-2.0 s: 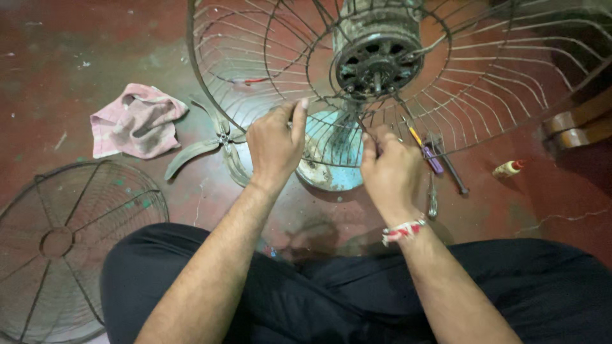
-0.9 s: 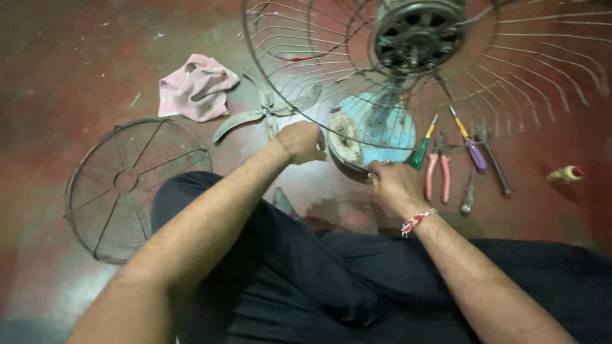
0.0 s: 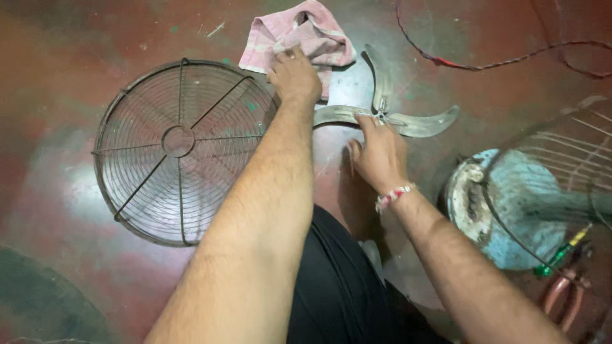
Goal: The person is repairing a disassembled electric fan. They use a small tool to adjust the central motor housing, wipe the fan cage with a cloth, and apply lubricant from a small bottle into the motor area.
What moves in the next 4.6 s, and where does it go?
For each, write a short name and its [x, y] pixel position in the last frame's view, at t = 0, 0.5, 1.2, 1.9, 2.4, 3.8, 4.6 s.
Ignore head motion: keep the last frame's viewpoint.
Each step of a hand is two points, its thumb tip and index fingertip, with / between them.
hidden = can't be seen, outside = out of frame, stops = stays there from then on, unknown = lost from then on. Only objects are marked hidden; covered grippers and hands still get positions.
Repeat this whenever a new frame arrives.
pink cloth: [298, 36] [299, 38] [582, 56] outside outside outside outside
table fan with rear wire cage and blue base: [564, 205] [564, 205] [564, 205] [564, 205] [564, 205] outside outside
left hand: [308, 67]/[292, 46] [298, 57]/[296, 51] outside/[588, 6] outside outside outside outside
right hand: [353, 142]/[357, 120] [335, 116]/[346, 79] [525, 104]/[511, 86] outside outside outside outside

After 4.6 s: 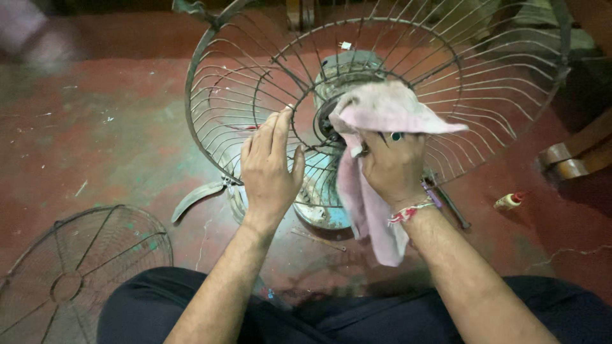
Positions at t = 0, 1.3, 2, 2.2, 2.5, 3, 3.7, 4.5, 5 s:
pink cloth: [378, 139] [380, 158] [345, 162] [335, 203] [359, 111] [358, 153] [336, 179] [381, 178] [336, 206]
table fan with rear wire cage and blue base: [346, 113] [353, 115] [349, 115] [350, 115] [350, 120] [360, 115] stops
left hand: [301, 149]/[287, 108] [299, 156]/[288, 112] [301, 158]/[285, 112] [301, 157]/[285, 109] [303, 158]/[287, 109] [295, 160]/[294, 108] [283, 151]/[289, 105] [293, 158]/[290, 105] [288, 155]/[291, 106]
right hand: [375, 138]/[360, 117] [378, 165]/[384, 147] [355, 124]/[378, 113] [358, 143]/[367, 130] [339, 144]/[350, 126] [350, 191]/[348, 165] [324, 169]/[312, 152] [358, 188]/[364, 179] [355, 182]/[347, 159]

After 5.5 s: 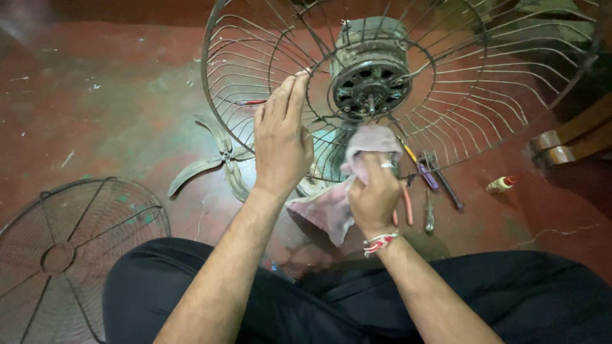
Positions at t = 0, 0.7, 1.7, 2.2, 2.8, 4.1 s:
pink cloth: [346, 182] [339, 152] [351, 115] [341, 67] [351, 99] [286, 177]
table fan with rear wire cage and blue base: [371, 91] [373, 86] [386, 89] [391, 79] [391, 80] [387, 85]
left hand: [295, 125]/[301, 70] [292, 132]/[300, 74] [274, 111]/[275, 65] [206, 77]/[203, 53] [212, 83]/[202, 44] [218, 88]/[207, 59]
right hand: [364, 169]/[363, 148] [329, 144]/[341, 130] [348, 125]/[358, 111] [306, 98]/[304, 72] [338, 114]/[337, 98] [296, 162]/[290, 142]

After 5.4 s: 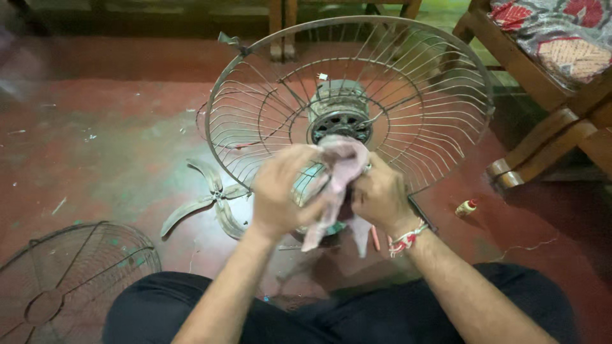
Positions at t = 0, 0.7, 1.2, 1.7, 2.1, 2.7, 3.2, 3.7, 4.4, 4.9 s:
pink cloth: [339, 177] [342, 126] [427, 100] [397, 60] [432, 84] [414, 167] [423, 118] [438, 126] [418, 144] [371, 170]
table fan with rear wire cage and blue base: [340, 129] [340, 129] [340, 129] [345, 132] [346, 132] [364, 132] [360, 126] [346, 129] stops
left hand: [327, 192]/[309, 154] [346, 105]/[336, 95] [378, 116]/[375, 79] [371, 8]/[360, 10] [375, 7]/[361, 13] [411, 17]/[387, 17] [355, 105]/[339, 53] [327, 161]/[323, 124] [307, 170]/[307, 135] [299, 171]/[292, 135]
right hand: [358, 180]/[351, 175] [367, 160]/[363, 159] [403, 104]/[456, 92] [399, 86]/[400, 73] [431, 105]/[430, 86] [396, 193]/[391, 184] [421, 147]/[421, 118] [441, 148]/[467, 119] [413, 173]/[438, 148] [374, 198]/[380, 172]

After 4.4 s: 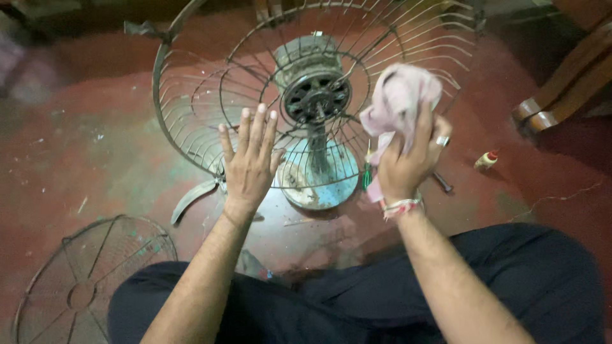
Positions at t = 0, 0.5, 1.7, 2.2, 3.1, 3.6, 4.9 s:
pink cloth: [400, 105] [354, 142] [312, 170] [326, 167] [321, 170] [318, 156] [335, 221]
left hand: [284, 151]/[274, 114] [276, 154]/[256, 117] [281, 153]/[275, 142] [308, 135]/[301, 135] [298, 140]/[305, 143] [291, 154]/[287, 151] [307, 185]/[307, 175]
right hand: [400, 139]/[421, 107] [360, 172]/[361, 143] [338, 176]/[313, 155] [345, 177]/[324, 155] [344, 177]/[324, 156] [343, 170]/[329, 151] [348, 181]/[344, 170]

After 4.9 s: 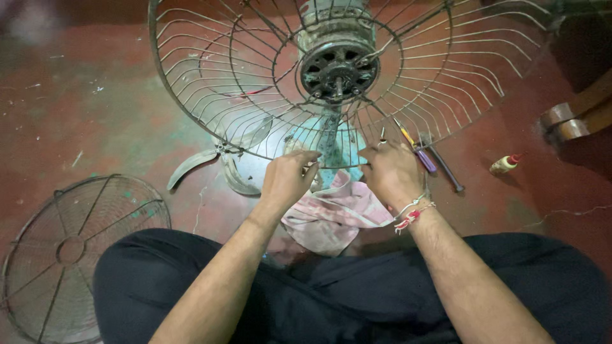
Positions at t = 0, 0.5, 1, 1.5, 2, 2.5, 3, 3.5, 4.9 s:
table fan with rear wire cage and blue base: [338, 73] [338, 73] [338, 73] [338, 73] [338, 73] [338, 73] [358, 61] [344, 41] [333, 6]
small oil bottle with red nozzle: [505, 164] [505, 164] [505, 164] [499, 160] [557, 117] [551, 33] [411, 47] [394, 17] outside
left hand: [316, 164]/[318, 154] [384, 175]/[386, 164] [486, 188]/[487, 163] [503, 177]/[501, 151] [516, 171]/[519, 152] [423, 69]/[430, 39] [350, 34]/outside outside outside
right hand: [361, 167]/[359, 155] [420, 167]/[413, 154] [534, 160]/[546, 146] [493, 170]/[505, 158] [542, 121]/[552, 115] [518, 51]/[545, 32] [396, 67]/[417, 32] [383, 39]/[399, 8] outside

